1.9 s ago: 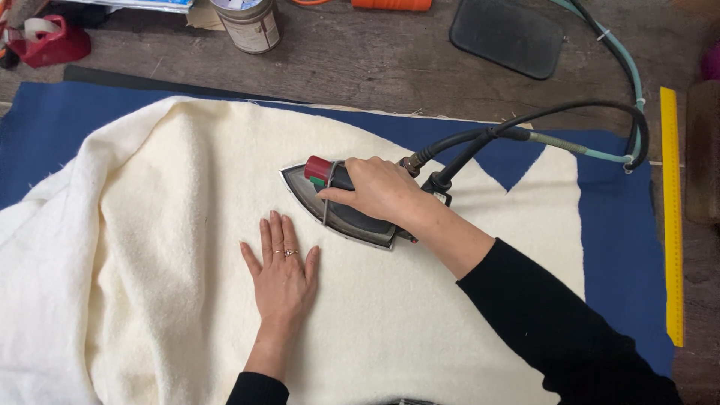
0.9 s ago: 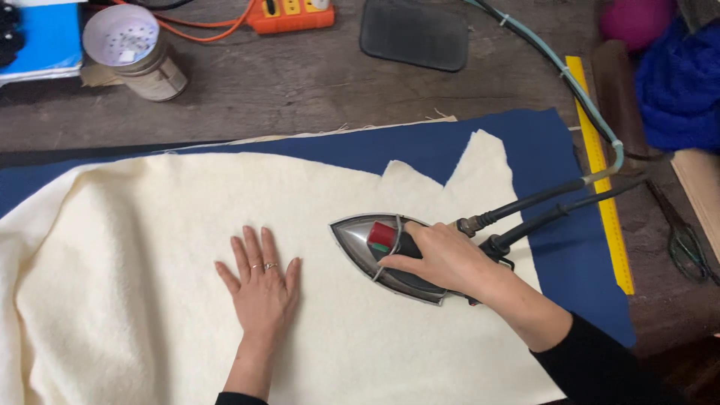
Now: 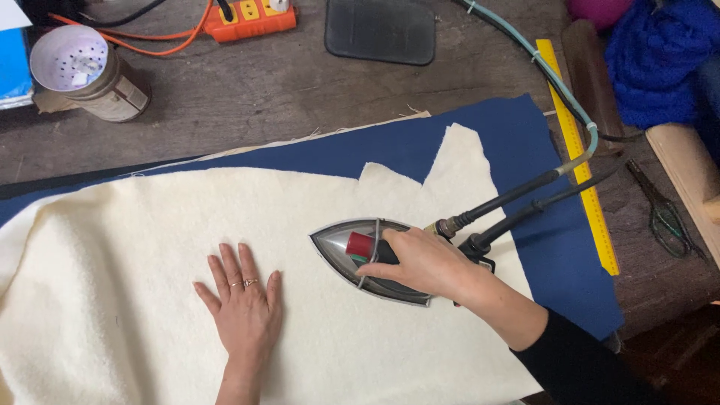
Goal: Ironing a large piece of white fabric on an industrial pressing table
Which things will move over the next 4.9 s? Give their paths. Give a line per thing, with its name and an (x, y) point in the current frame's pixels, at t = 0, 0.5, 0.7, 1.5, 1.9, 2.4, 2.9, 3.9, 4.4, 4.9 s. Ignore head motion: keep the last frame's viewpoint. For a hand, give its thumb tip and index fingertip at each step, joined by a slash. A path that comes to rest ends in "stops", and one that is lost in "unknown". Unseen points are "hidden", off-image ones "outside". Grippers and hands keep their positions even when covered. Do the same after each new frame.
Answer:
steam iron with black handle and red knob: (387, 260) (424, 249) (420, 237) (421, 233) (421, 234) (410, 195) (412, 194) (411, 194) (413, 193) (422, 231)
left hand: (276, 274)/(240, 246) (275, 276)/(239, 246) (273, 277)/(238, 248) (321, 257)/(293, 221) unknown
right hand: (359, 274)/(403, 263) (399, 257)/(429, 239) (397, 241)/(428, 231) (399, 240)/(433, 230) (397, 238)/(433, 226) (384, 184)/(420, 188) (382, 177)/(416, 180) (382, 177)/(413, 182) (383, 176)/(412, 183) (397, 220)/(417, 221)

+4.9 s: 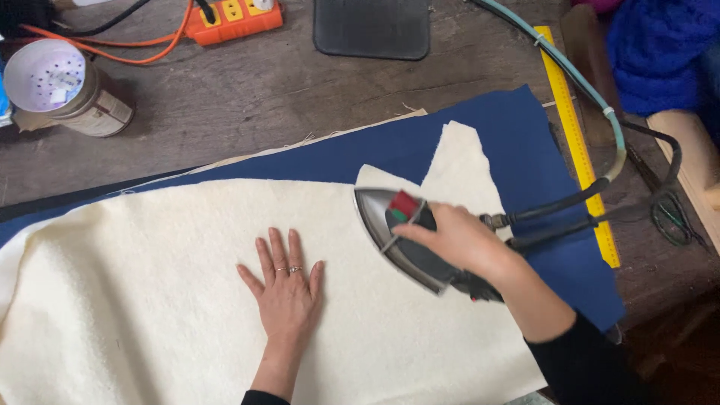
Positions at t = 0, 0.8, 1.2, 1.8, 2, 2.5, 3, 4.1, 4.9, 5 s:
steam iron with black handle and red knob: (422, 240) (447, 295) (469, 286) (508, 253) (508, 253) (509, 253) (510, 251) (487, 197) (505, 218) (515, 230)
left hand: (321, 266)/(292, 232) (320, 265)/(291, 231) (320, 265)/(292, 231) (321, 266)/(293, 232) (340, 259)/(315, 223) (345, 257)/(322, 220) stops
right hand: (396, 230)/(416, 229) (422, 311)/(460, 295) (446, 297)/(475, 274) (505, 247)/(520, 249) (505, 246)/(519, 245) (504, 246)/(521, 247) (505, 242)/(522, 249) (476, 177)/(493, 181) (495, 199)/(514, 213) (507, 212)/(529, 231)

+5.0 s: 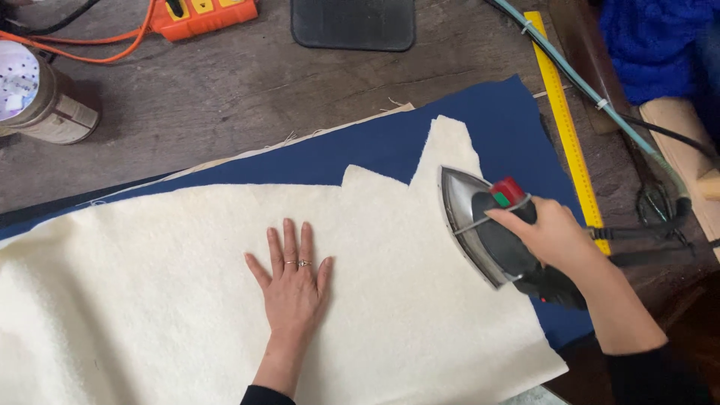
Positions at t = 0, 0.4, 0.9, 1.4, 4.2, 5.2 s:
steam iron with black handle and red knob: (501, 231) (502, 226) (474, 148) (468, 159) (337, 151) (490, 167)
left hand: (329, 260)/(305, 224) (331, 260)/(306, 223) (330, 259)/(305, 222) (328, 260)/(301, 224) (94, 240)/(73, 205) (257, 317)/(217, 289)
right hand: (491, 213)/(514, 231) (498, 209)/(517, 223) (464, 114)/(496, 141) (462, 112)/(492, 135) (273, 302)/(281, 282) (473, 121)/(485, 136)

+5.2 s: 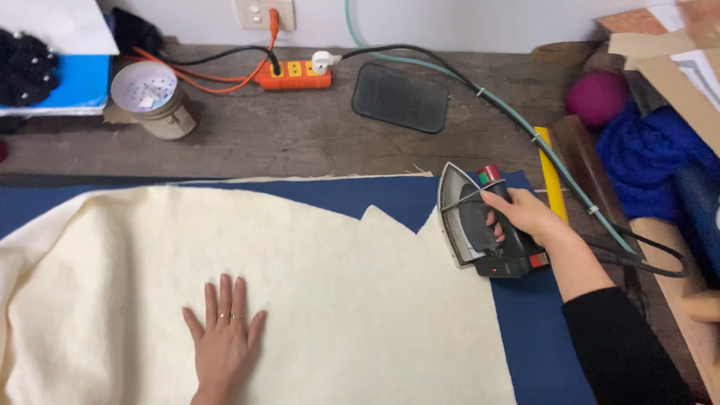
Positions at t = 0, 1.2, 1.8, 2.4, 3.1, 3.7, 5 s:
steam iron with black handle and red knob: (486, 223) (414, 237) (320, 220) (245, 208) (254, 228) (227, 296) (206, 267)
left hand: (263, 314)/(239, 278) (287, 259)/(273, 227) (253, 230)/(245, 202) (210, 230)/(199, 207) (220, 277)/(200, 250) (229, 342)/(192, 318) (241, 326)/(200, 302)
right hand: (482, 193)/(490, 208) (405, 252)/(424, 236) (318, 239)/(348, 223) (249, 225)/(280, 199) (250, 227)/(288, 204) (244, 278)/(292, 260) (212, 248)/(242, 215)

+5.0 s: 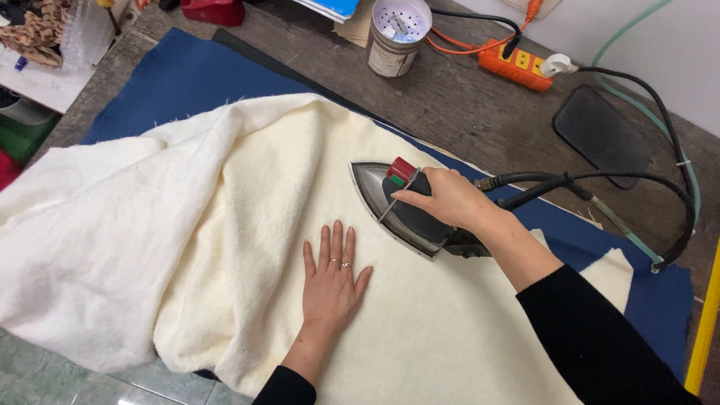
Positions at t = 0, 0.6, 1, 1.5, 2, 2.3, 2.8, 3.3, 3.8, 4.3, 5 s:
steam iron with black handle and red knob: (414, 208) (423, 273) (426, 309) (438, 233) (436, 177) (438, 174) (440, 175) (448, 172) (442, 174) (440, 173) (453, 188)
left hand: (373, 268)/(352, 230) (349, 262)/(338, 230) (342, 264)/(334, 231) (346, 263)/(339, 229) (397, 211)/(376, 177) stops
right hand: (399, 190)/(423, 171) (396, 273)/(425, 257) (400, 325)/(437, 325) (413, 228)/(433, 214) (423, 158)/(449, 145) (424, 152)/(451, 143) (427, 146)/(445, 143) (427, 149)/(451, 158) (427, 144)/(443, 157) (425, 145)/(442, 155) (435, 155)/(457, 171)

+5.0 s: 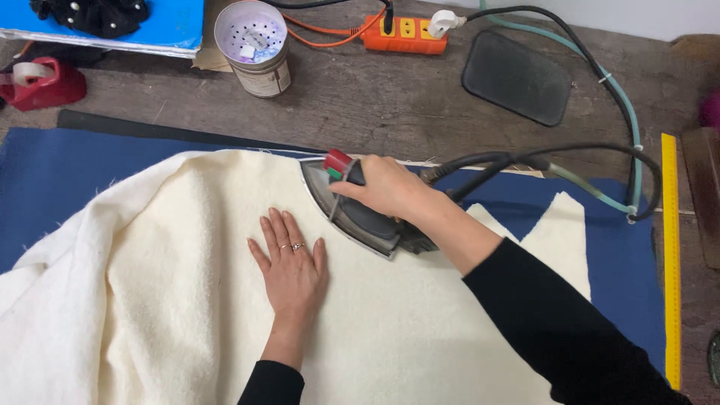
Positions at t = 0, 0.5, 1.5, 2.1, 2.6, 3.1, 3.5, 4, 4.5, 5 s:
steam iron with black handle and red knob: (364, 205) (450, 248) (354, 193) (341, 184) (352, 182) (368, 184) (368, 184) (368, 184) (352, 186) (409, 229)
left hand: (320, 242)/(287, 215) (317, 245)/(288, 214) (280, 195)/(267, 165) (265, 192)/(261, 179) (267, 196)/(257, 176) (321, 186)/(319, 153) (384, 180)/(388, 150) (377, 176)/(381, 144) (274, 225)/(255, 197) (271, 226)/(252, 199)
right hand: (326, 184)/(362, 185) (432, 237)/(456, 234) (322, 180)/(362, 177) (308, 177)/(345, 164) (310, 185)/(345, 152) (464, 239)/(467, 214) (447, 281)/(463, 249) (412, 211)/(430, 178) (321, 171)/(353, 184) (379, 219)/(409, 214)

